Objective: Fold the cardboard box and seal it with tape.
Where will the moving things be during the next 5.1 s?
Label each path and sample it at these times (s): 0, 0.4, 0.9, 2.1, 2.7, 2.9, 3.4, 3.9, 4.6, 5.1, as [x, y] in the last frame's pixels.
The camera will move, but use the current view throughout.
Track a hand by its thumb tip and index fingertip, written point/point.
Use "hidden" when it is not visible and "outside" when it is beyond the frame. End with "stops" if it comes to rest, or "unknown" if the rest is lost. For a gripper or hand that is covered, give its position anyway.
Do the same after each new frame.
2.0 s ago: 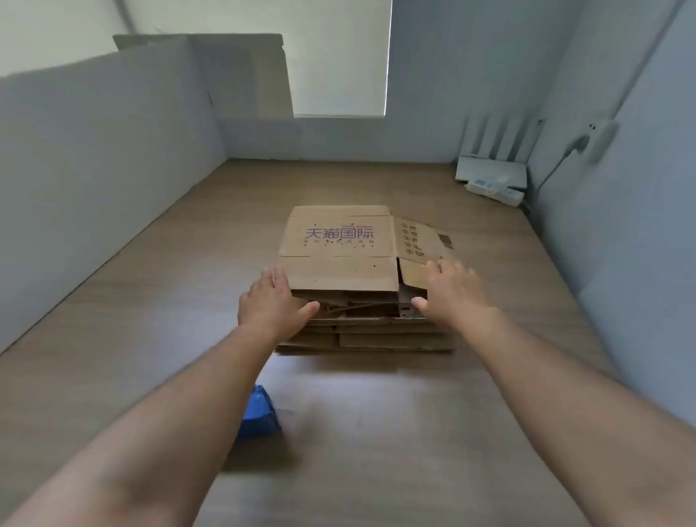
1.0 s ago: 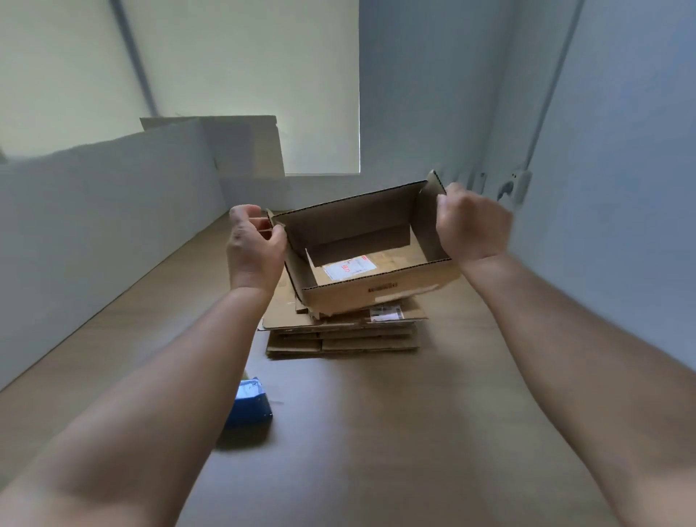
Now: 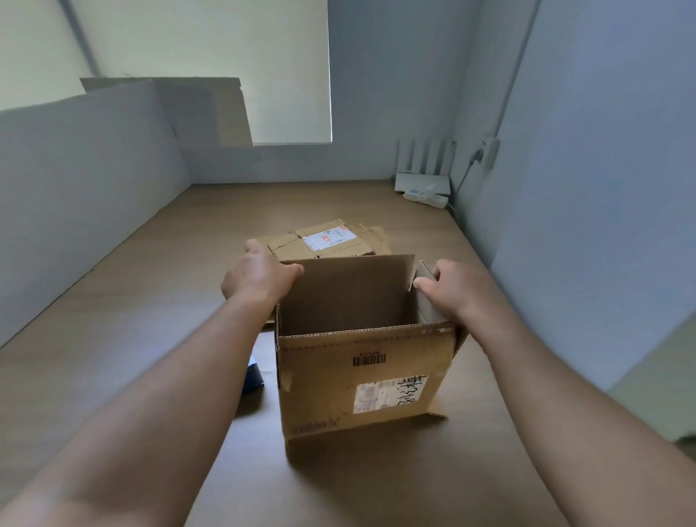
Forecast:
brown cardboard box: [364, 348] [366, 349] [341, 368] [340, 373] [337, 379] [338, 376] [336, 368] [343, 358] [316, 360] [311, 361]
blue tape dispenser: [252, 379] [252, 379] [252, 379] [252, 379] [252, 379] [252, 379] [252, 379] [252, 379] [198, 352] [208, 354]
left hand: [299, 263]/[255, 254] [312, 266]/[301, 279] [275, 307]/[268, 313] [297, 390]/[300, 362] [296, 380]/[261, 349] [296, 382]/[264, 349] [291, 360]/[277, 325] [306, 354]/[298, 338] [230, 353]/[203, 338] [223, 363]/[200, 354]
right hand: [419, 277]/[436, 284] [436, 305]/[437, 280] [382, 369]/[398, 286] [356, 287]/[377, 280] [398, 368]/[405, 334] [394, 343]/[420, 281] [386, 354]/[385, 337] [387, 347]/[387, 332] [376, 341]/[383, 341] [376, 337]/[386, 342]

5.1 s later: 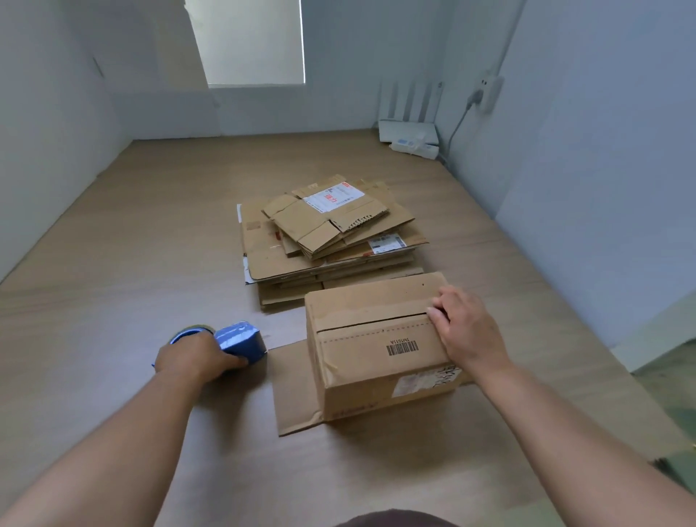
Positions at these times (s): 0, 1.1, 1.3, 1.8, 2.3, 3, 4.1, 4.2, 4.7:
brown cardboard box: [381, 346] [448, 348] [448, 348] [448, 348] [448, 348] [448, 348] [382, 333] stops
blue tape dispenser: [217, 347] [397, 328] [397, 326] [398, 316] [369, 301] [367, 315] [211, 336] [215, 343] [214, 367]
left hand: [243, 355]/[210, 348] [430, 374]/[387, 324] [430, 370]/[387, 319] [419, 332]/[390, 308] [426, 296]/[350, 299] [408, 314]/[362, 308] [252, 329]/[209, 346] [263, 334]/[217, 348] [242, 345]/[211, 345]
right hand: [431, 307]/[437, 311] [445, 313]/[428, 288] [465, 321]/[428, 293] [452, 296]/[452, 318] [467, 309]/[468, 316] [481, 313]/[488, 335] [443, 300]/[456, 317] stops

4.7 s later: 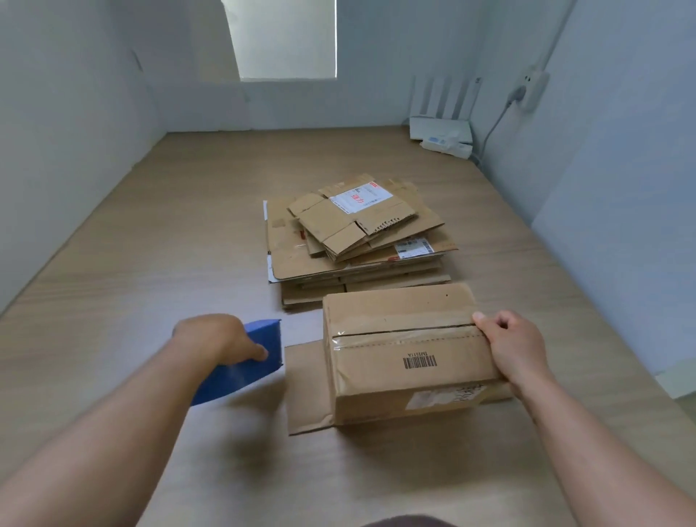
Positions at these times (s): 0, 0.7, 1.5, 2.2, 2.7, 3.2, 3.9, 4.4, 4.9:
brown cardboard box: [408, 350] [396, 345] [403, 337] [426, 382] [458, 409] [484, 383] [433, 390] [437, 396] [532, 447]
blue tape dispenser: [236, 364] [211, 381] [211, 381] [211, 381] [211, 381] [211, 381] [216, 373] [244, 384] [394, 401]
left hand: [264, 345]/[234, 342] [260, 336]/[241, 342] [354, 309]/[304, 333] [348, 400]/[296, 344] [448, 467]/[359, 379] [475, 417]/[388, 352] [251, 379]/[209, 363] [260, 400]/[239, 409] [403, 448]/[400, 414]
right hand: [475, 312]/[491, 334] [453, 301]/[465, 324] [401, 305]/[457, 298] [435, 295]/[454, 311] [400, 305]/[451, 268] [445, 389]/[488, 321] [446, 394]/[486, 328] [452, 404]/[488, 326] [493, 370]/[494, 305]

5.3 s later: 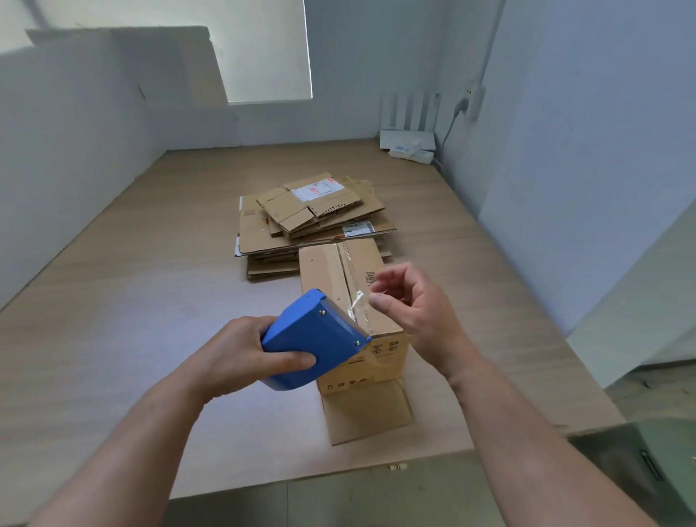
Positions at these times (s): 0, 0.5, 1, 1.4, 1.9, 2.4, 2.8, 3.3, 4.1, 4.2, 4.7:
brown cardboard box: [353, 315] [353, 315] [353, 315] [353, 315] [353, 315] [325, 302] [317, 302] [318, 304] [334, 306] [335, 303] [349, 301]
blue tape dispenser: [310, 340] [302, 341] [234, 356] [243, 352] [251, 358] [224, 359] [227, 373] [258, 360] [214, 372] stops
left hand: [313, 355]/[306, 337] [310, 350]/[302, 339] [253, 353]/[242, 358] [267, 348]/[250, 353] [275, 351]/[255, 362] [243, 350]/[229, 366] [260, 357]/[226, 368] [265, 341]/[245, 341] [321, 317]/[294, 316] [338, 316]/[302, 320] [320, 312]/[313, 326]
right hand: [368, 297]/[370, 278] [371, 299]/[372, 309] [418, 320]/[420, 327] [414, 326]/[417, 332] [424, 343]/[419, 361] [401, 315]/[390, 330] [399, 314]/[390, 329] [394, 311]/[385, 325] [396, 308]/[390, 323] [383, 301]/[386, 327] [376, 311]/[396, 341]

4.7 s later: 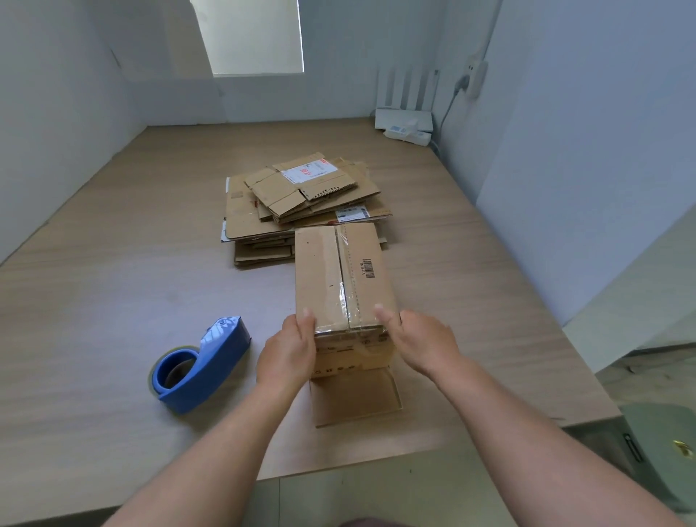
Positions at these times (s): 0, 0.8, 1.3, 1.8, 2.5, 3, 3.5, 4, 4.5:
brown cardboard box: [344, 299] [343, 298] [343, 299] [341, 298] [366, 298] [397, 309] [370, 292] [335, 298] [339, 301]
left hand: [312, 306]/[304, 319] [299, 333]/[298, 308] [287, 336]/[296, 321] [296, 333]/[295, 339] [326, 309]/[329, 308] [351, 292]/[308, 294] [369, 309]/[320, 317] [339, 321]/[297, 313] [228, 360]/[191, 366]
right hand: [371, 305]/[392, 336] [389, 331]/[392, 327] [393, 317]/[402, 325] [389, 330]/[402, 334] [391, 300]/[409, 266] [446, 285]/[459, 251] [383, 301]/[409, 283] [342, 296]/[368, 280] [339, 302]/[375, 274]

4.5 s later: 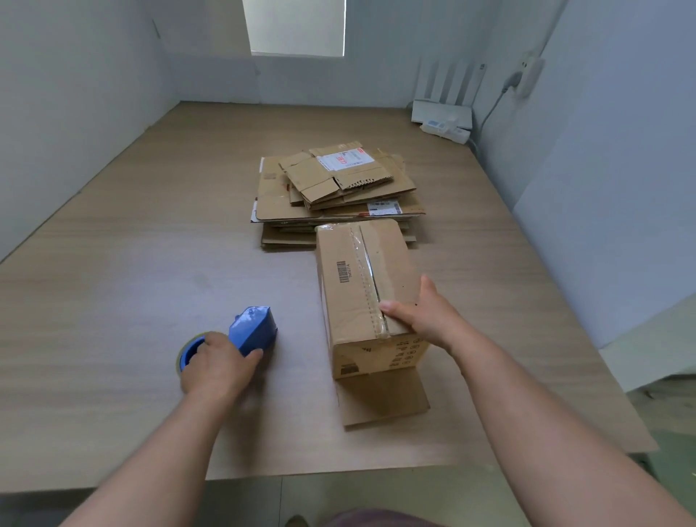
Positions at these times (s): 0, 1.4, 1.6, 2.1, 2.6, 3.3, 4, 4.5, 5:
blue tape dispenser: [232, 344] [299, 336] [262, 354] [273, 344] [278, 340] [235, 341] [238, 350] stops
left hand: [255, 349]/[219, 351] [313, 359]/[294, 346] [290, 372]/[265, 358] [306, 351]/[274, 343] [307, 342]/[279, 339] [257, 344]/[238, 349] [247, 346]/[230, 344] [333, 312]/[324, 302] [341, 311]/[319, 297]
right hand: [376, 303]/[412, 276] [443, 296]/[446, 308] [454, 315]/[458, 325] [446, 322]/[448, 332] [462, 329]/[459, 342] [436, 310]/[437, 336] [435, 312]/[437, 340] [434, 310]/[432, 338] [401, 306]/[426, 312]

